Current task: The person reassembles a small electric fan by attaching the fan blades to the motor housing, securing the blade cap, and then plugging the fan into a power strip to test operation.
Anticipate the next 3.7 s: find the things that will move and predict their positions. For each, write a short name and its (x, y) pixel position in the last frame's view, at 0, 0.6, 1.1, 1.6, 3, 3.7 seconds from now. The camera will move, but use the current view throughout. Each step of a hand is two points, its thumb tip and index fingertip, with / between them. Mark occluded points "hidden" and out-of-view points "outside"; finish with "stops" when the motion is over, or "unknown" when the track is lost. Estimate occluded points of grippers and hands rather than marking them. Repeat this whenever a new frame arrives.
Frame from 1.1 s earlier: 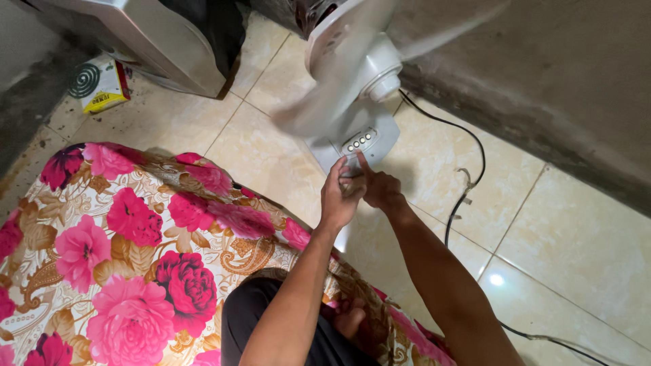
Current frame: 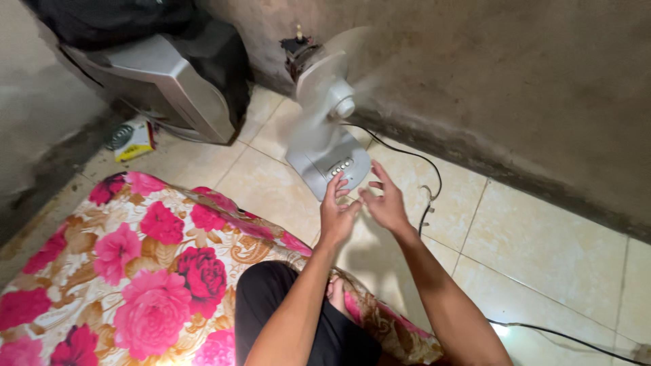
right hand: (361, 190)/(376, 159) (380, 184)/(385, 162) (397, 187)/(395, 168) (404, 190)/(402, 170) (401, 192)/(399, 174) (401, 192)/(398, 174)

